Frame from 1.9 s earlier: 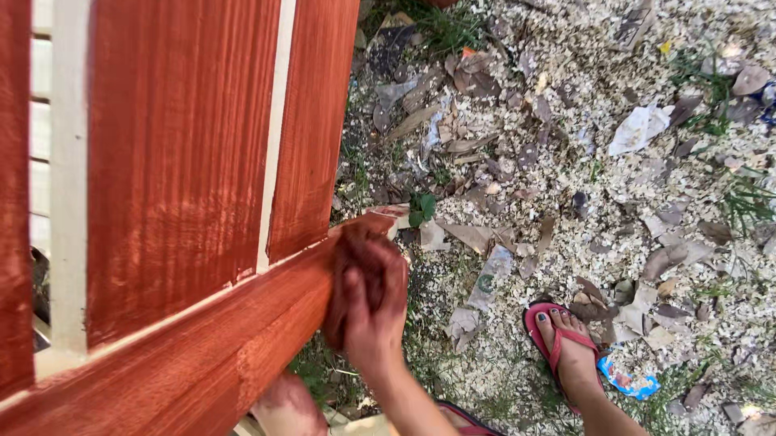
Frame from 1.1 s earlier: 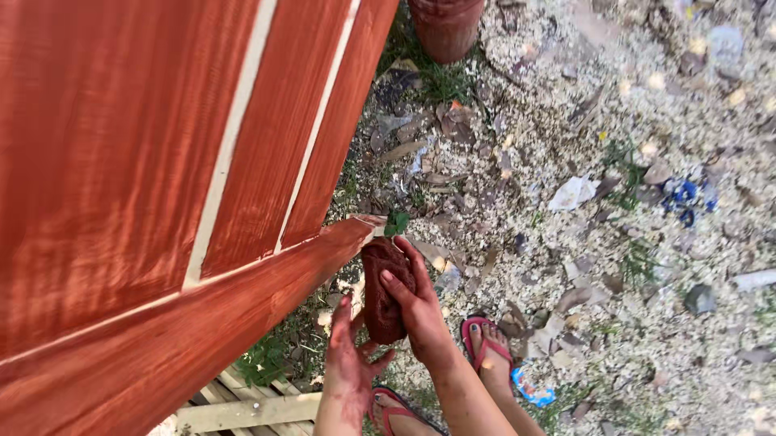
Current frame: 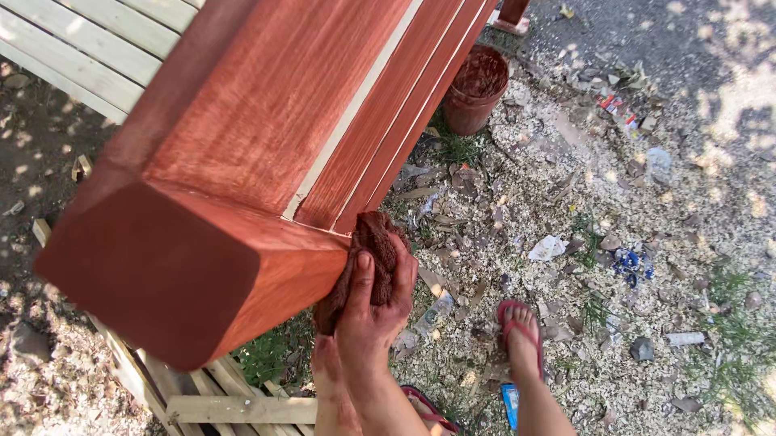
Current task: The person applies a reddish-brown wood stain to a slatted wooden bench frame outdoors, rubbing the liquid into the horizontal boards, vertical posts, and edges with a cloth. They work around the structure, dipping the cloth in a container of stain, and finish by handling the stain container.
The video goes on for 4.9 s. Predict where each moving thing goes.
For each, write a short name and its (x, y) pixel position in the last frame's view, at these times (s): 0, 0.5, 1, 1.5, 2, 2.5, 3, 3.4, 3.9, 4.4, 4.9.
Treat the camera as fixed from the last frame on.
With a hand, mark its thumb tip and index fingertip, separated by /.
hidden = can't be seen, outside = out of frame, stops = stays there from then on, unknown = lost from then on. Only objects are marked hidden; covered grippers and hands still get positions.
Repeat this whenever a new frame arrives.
stain-soaked reddish-brown cloth: (370, 257) (376, 268) (375, 281) (370, 289) (364, 296) (370, 283) (362, 284) (321, 324) (289, 316) hidden outside
left hand: (335, 303)/(352, 277) (305, 329)/(312, 320) (306, 336)/(312, 334) (319, 316)/(323, 320) (319, 334)/(317, 326) (328, 311)/(317, 305) (317, 329)/(310, 322) (334, 307)/(354, 283) (261, 327)/(314, 273) (138, 399)/(126, 362) unknown
right hand: (367, 260)/(381, 239) (379, 260)/(387, 250) (385, 254)/(391, 256) (387, 267)/(389, 272) (373, 269)/(370, 264) (381, 258)/(381, 258) (465, 282)/(468, 273) (510, 302)/(513, 284) (347, 309)/(374, 266) unknown

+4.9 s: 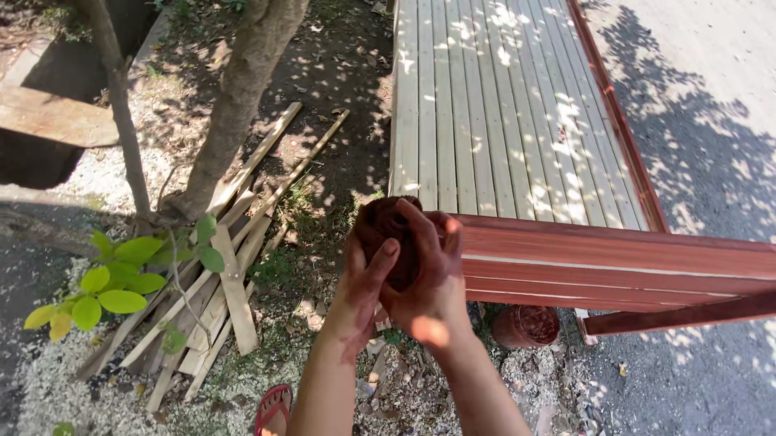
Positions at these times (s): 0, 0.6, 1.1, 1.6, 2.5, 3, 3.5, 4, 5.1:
stain-soaked reddish-brown cloth: (390, 233) (413, 223) (420, 228) (412, 247) (409, 225) (396, 245) (386, 280) (466, 191) (382, 280)
left hand: (394, 245)/(379, 206) (434, 223)/(405, 205) (429, 227)/(408, 215) (421, 244)/(404, 234) (416, 228)/(405, 224) (402, 238)/(392, 238) (389, 266)/(379, 269) (467, 198)/(448, 181) (386, 268)/(373, 264)
right hand: (390, 274)/(410, 207) (459, 224)/(455, 210) (462, 209)/(455, 189) (465, 206)/(457, 190) (464, 211)/(451, 188) (475, 216)/(459, 189) (479, 216)/(460, 191) (467, 192)/(477, 183) (417, 338)/(408, 329)

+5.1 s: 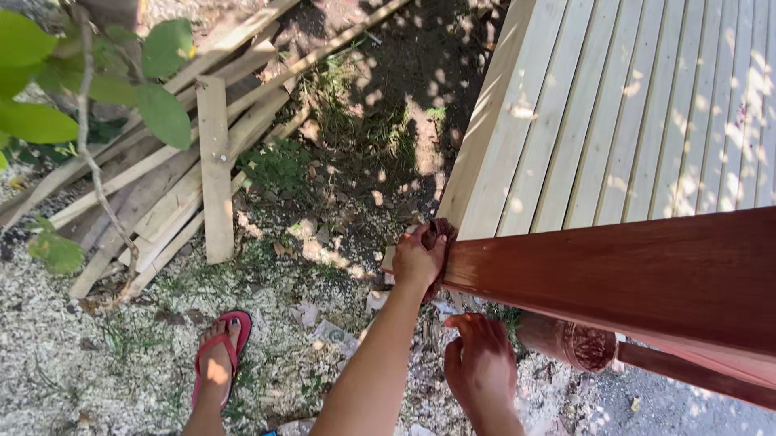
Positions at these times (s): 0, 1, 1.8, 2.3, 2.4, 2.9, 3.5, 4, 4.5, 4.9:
stain-soaked reddish-brown cloth: (438, 240) (529, 256) (564, 236) (568, 236) (526, 248) (415, 262) (413, 267) (419, 256) (435, 268) (427, 257)
left hand: (450, 226)/(430, 213) (543, 272)/(527, 252) (588, 243)/(556, 221) (587, 242)/(560, 219) (535, 253)/(513, 235) (421, 257)/(411, 246) (415, 271)/(406, 260) (421, 259)/(420, 252) (437, 284)/(434, 268) (433, 260)/(423, 250)
right hand: (467, 342)/(457, 323) (435, 347)/(419, 336) (433, 333)/(415, 320) (437, 330)/(424, 319) (423, 337)/(412, 328) (409, 335)/(400, 327) (394, 357)/(387, 355) (397, 351)/(391, 349) (391, 361)/(388, 359) (388, 358)/(394, 356)

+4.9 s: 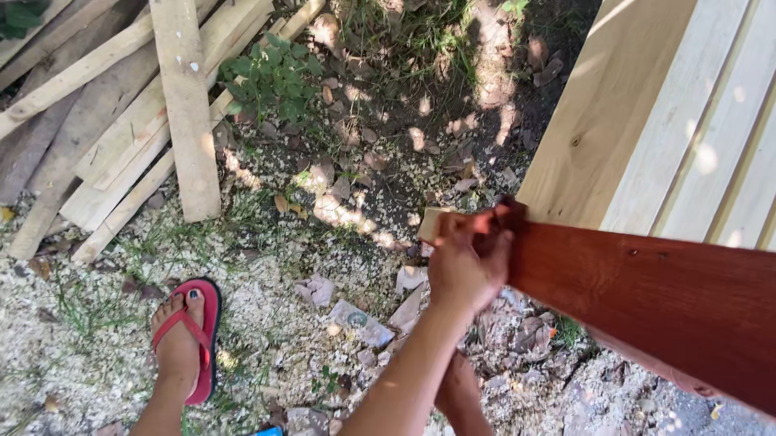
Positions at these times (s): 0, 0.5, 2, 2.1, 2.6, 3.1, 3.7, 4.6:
stain-soaked reddish-brown cloth: (497, 226) outside (507, 356) (567, 390) hidden outside (511, 254) (486, 238)
left hand: (508, 232)/(489, 214) outside/(762, 226) (446, 351)/(471, 321) (485, 354)/(514, 331) (558, 252)/(532, 203) (422, 279)/(413, 251) (390, 279)/(388, 262) (384, 249)/(380, 237)
right hand: (422, 348)/(429, 343) (427, 372)/(426, 354) (460, 380)/(570, 320) (540, 394)/(639, 299) unknown

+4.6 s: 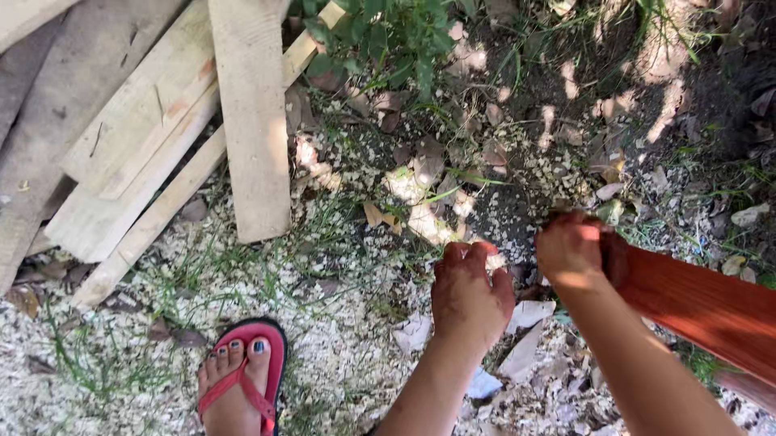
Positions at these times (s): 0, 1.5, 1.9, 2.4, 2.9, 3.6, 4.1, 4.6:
stain-soaked reddish-brown cloth: (604, 251) (664, 258) (615, 250) (610, 256) (629, 235) (614, 265) outside hidden
left hand: (499, 273)/(488, 254) (493, 257)/(486, 244) (503, 264)/(495, 247) (493, 255)/(488, 241) (509, 252)/(502, 239) (507, 268)/(504, 254) (524, 392)/(524, 366) outside
right hand: (554, 247)/(569, 232) (603, 289)/(593, 287) (575, 282)/(574, 276) (563, 275)/(558, 266) (567, 263)/(572, 250) (552, 253)/(560, 244) (710, 349)/(706, 320) unknown

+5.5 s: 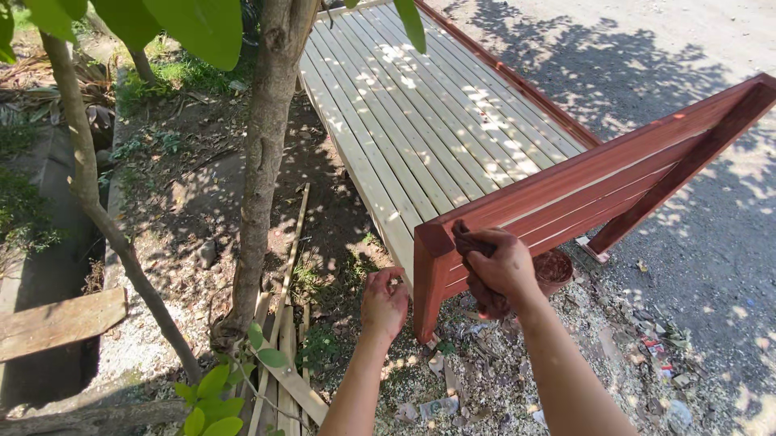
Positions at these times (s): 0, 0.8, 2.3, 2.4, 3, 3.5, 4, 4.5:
stain-soaked reddish-brown cloth: (480, 269) (475, 204) (632, 144) (643, 141) (690, 121) (665, 109) (659, 112) (653, 114)
left hand: (402, 287)/(400, 272) (402, 255)/(406, 243) (601, 171)/(604, 159) (615, 170)/(617, 161) (681, 124)/(683, 111) (669, 80)/(668, 68) (662, 122)/(659, 112) (697, 182)/(692, 172)
right hand: (470, 254)/(469, 234) (473, 226)/(469, 210) (635, 153)/(635, 143) (644, 149)/(648, 144) (695, 128)/(692, 123) (672, 114)/(668, 112) (649, 100)/(640, 99) (650, 106)/(641, 103)

